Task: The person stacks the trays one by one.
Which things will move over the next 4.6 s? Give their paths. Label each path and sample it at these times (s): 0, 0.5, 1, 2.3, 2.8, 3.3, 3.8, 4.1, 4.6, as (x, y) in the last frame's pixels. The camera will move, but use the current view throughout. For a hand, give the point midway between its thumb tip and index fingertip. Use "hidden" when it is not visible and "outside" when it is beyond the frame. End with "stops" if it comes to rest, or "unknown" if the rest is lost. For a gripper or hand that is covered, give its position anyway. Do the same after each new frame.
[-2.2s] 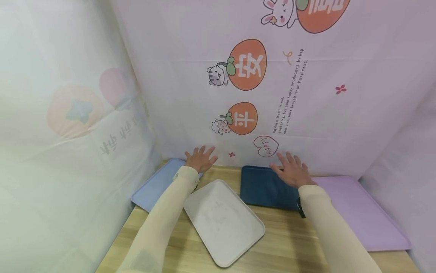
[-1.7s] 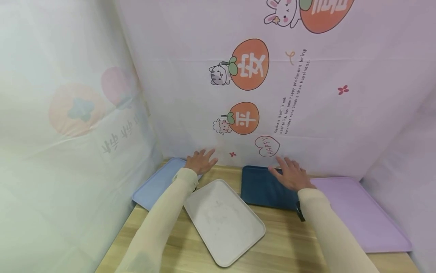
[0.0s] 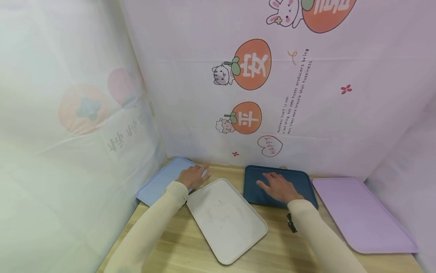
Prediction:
left hand: (214, 169) (211, 175) (206, 182) (197, 196) (196, 198) (194, 201) (193, 200) (194, 198) (195, 193)
right hand: (265, 178) (260, 183) (257, 188) (258, 206) (257, 208) (257, 210) (256, 211) (257, 212) (256, 216)

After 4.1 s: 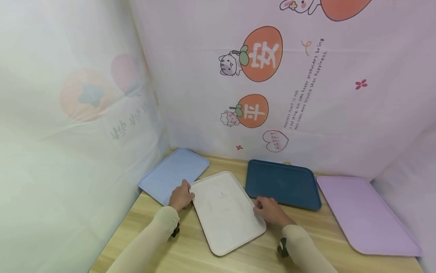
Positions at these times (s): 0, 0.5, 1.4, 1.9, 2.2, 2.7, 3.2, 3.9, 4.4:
white tray: (226, 212) (224, 211) (221, 208) stops
left hand: (195, 192) (197, 187) (199, 181) stops
right hand: (259, 209) (258, 213) (252, 217) (251, 219) stops

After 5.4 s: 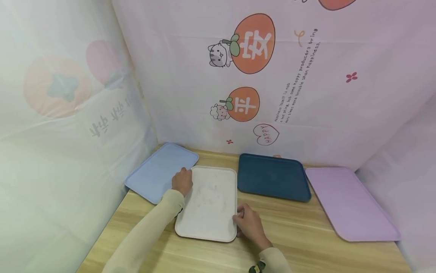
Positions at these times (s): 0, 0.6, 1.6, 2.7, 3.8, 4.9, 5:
left hand: (193, 179) (194, 176) (203, 173) (212, 169) (222, 167) (238, 171) (238, 171)
right hand: (240, 215) (244, 211) (265, 199) (289, 198) (305, 199) (314, 201) (314, 201)

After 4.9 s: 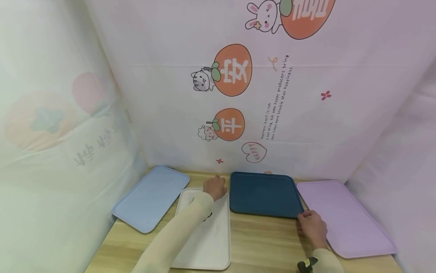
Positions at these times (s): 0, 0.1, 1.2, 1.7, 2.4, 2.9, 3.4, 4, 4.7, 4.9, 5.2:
dark teal tray: (264, 194) (264, 194) (265, 195) (265, 195) (265, 193) (261, 193) (259, 193) (255, 193) (255, 200) (254, 204) (254, 209)
left hand: (228, 188) (229, 187) (236, 190) (237, 189) (236, 187) (232, 185) (230, 182) (226, 182) (224, 185) stops
right hand: (305, 215) (306, 215) (307, 213) (308, 213) (307, 213) (305, 212) (302, 214) (298, 208) (298, 202) stops

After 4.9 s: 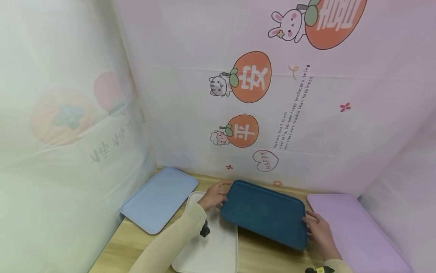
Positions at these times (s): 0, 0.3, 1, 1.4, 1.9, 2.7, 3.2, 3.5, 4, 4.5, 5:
dark teal tray: (264, 213) (264, 218) (264, 220) (267, 216) (269, 211) (265, 210) (258, 211) (253, 210) (252, 215) (251, 224) (249, 228)
left hand: (232, 192) (233, 194) (233, 195) (233, 198) (234, 201) (242, 212) (235, 208) (227, 202) (226, 199) (224, 204) (222, 202)
right hand: (310, 213) (310, 214) (310, 215) (314, 214) (317, 214) (311, 216) (302, 222) (295, 222) (284, 215) (280, 218) (276, 221)

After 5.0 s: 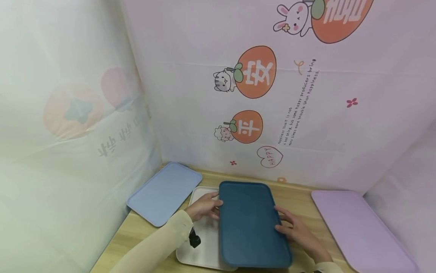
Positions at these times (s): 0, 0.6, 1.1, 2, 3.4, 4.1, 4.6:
dark teal tray: (252, 223) (244, 223) (235, 223) (218, 224) (212, 225) stops
left hand: (226, 197) (223, 197) (215, 199) (199, 202) (195, 202) stops
right hand: (279, 216) (275, 217) (267, 216) (250, 218) (243, 219) stops

